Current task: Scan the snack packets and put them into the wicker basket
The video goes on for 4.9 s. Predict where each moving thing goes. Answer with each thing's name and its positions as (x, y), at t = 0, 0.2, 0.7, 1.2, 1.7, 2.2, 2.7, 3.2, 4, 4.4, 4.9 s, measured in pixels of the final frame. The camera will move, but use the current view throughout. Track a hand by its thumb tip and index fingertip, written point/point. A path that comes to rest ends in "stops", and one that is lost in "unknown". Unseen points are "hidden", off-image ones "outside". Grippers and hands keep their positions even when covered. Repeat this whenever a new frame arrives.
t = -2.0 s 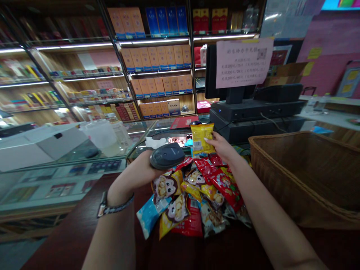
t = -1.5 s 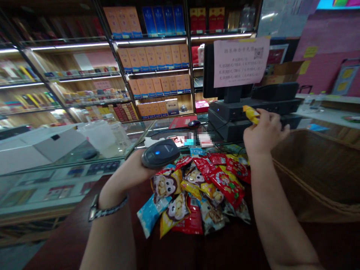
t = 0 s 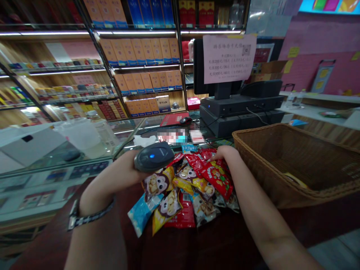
dark gray barcode scanner: (154, 157) (153, 157) (155, 157) (166, 159) (164, 159) (163, 159) (164, 159) (165, 159) (159, 157) (160, 160) (166, 167)
small red snack packet: (208, 154) (209, 154) (205, 141) (196, 142) (197, 142) (243, 125) hidden hidden hidden hidden hidden
small red snack packet: hidden hidden (210, 155) (210, 155) (210, 155) (210, 155) (210, 155) (207, 153) (207, 156) (209, 154) (209, 141)
left hand: (157, 170)/(164, 159) (157, 170)/(163, 159) (159, 170)/(166, 158) (167, 172)/(176, 158) (166, 173)/(175, 159) (165, 172)/(174, 159) (168, 173)/(175, 157) (167, 174)/(176, 160) (162, 172)/(170, 157) (163, 175)/(172, 161) (163, 182)/(173, 171)
right hand: (212, 164)/(218, 158) (220, 162)/(219, 159) (215, 137)/(209, 127) (206, 137)/(197, 134) (206, 136)/(197, 132) (249, 125)/(245, 120) (237, 133)/(246, 137) (212, 156)/(204, 151) (206, 162)/(205, 157) (208, 163)/(212, 160) (204, 135)/(204, 136)

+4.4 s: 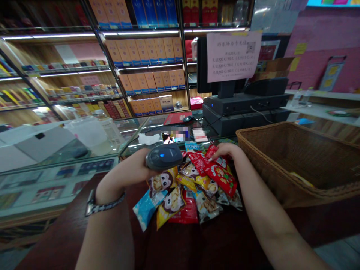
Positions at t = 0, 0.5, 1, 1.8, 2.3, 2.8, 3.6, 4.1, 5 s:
dark gray barcode scanner: (164, 157) (170, 164) (173, 163) (173, 156) (185, 218) (176, 192) (167, 168) stops
small red snack packet: (212, 152) (212, 139) (212, 135) (208, 133) (227, 122) (269, 117) (278, 161) stops
red snack packet: (199, 161) (199, 161) (199, 161) (199, 161) (199, 161) (199, 161) (199, 161) (199, 163) (196, 143)
left hand: (167, 171)/(176, 158) (167, 178)/(177, 168) (172, 176)/(182, 166) (175, 168)/(183, 155) (180, 222)/(201, 211) unknown
right hand: (211, 162)/(215, 158) (207, 133)/(207, 134) (206, 129)/(209, 128) (203, 129)/(207, 124) (220, 120)/(233, 112) (260, 117)/(302, 97) (199, 160)/(206, 158) (196, 162)/(203, 160) (197, 135)/(197, 135)

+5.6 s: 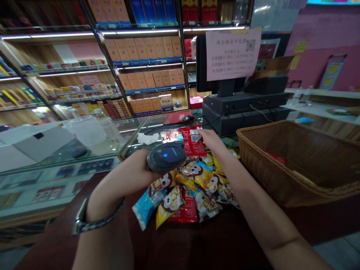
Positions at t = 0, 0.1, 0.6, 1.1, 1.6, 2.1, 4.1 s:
dark gray barcode scanner: (166, 157) (166, 156) (165, 156) (166, 157) (167, 157) (167, 158) (169, 148)
red snack packet: (192, 142) (193, 142) (204, 135) (249, 134) (282, 159) stops
red snack packet with colorful print: (221, 177) (221, 177) (221, 177) (221, 177) (221, 177) (238, 178) (210, 134)
left hand: (167, 171)/(172, 164) (169, 170)/(176, 159) (168, 170)/(176, 154) (169, 172)/(175, 161) (170, 173)/(176, 162) (169, 174)/(177, 163) (174, 164)/(182, 150)
right hand: (196, 129)/(195, 137) (196, 129)/(195, 137) (209, 122)/(208, 132) (255, 125)/(254, 123) (222, 157)/(225, 160) (224, 167)/(228, 166) (216, 118)/(212, 122)

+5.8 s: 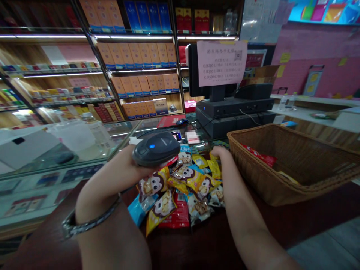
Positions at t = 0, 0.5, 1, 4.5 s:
dark gray barcode scanner: (156, 149) (156, 149) (156, 150) (148, 145)
yellow snack packet: hidden hidden (208, 153) (264, 162)
left hand: (163, 168)/(169, 150) (164, 167)/(169, 150) (165, 168)/(171, 148) (159, 160)/(160, 145)

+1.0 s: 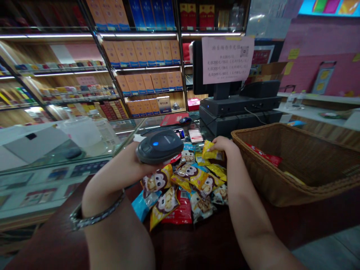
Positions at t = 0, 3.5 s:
dark gray barcode scanner: (160, 146) (152, 141)
yellow snack packet: (211, 151) (269, 161)
left hand: (169, 165)/(175, 145) (163, 157)/(164, 142)
right hand: (208, 152)/(213, 149) (180, 153)/(182, 151)

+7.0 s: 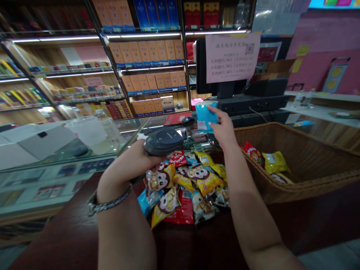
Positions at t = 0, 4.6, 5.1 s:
light blue snack packet: (206, 118) (278, 172) (278, 172)
yellow snack packet: (204, 158) (196, 159) (194, 136)
right hand: (213, 124)/(208, 108) (200, 165)/(201, 158) (193, 139)/(193, 133)

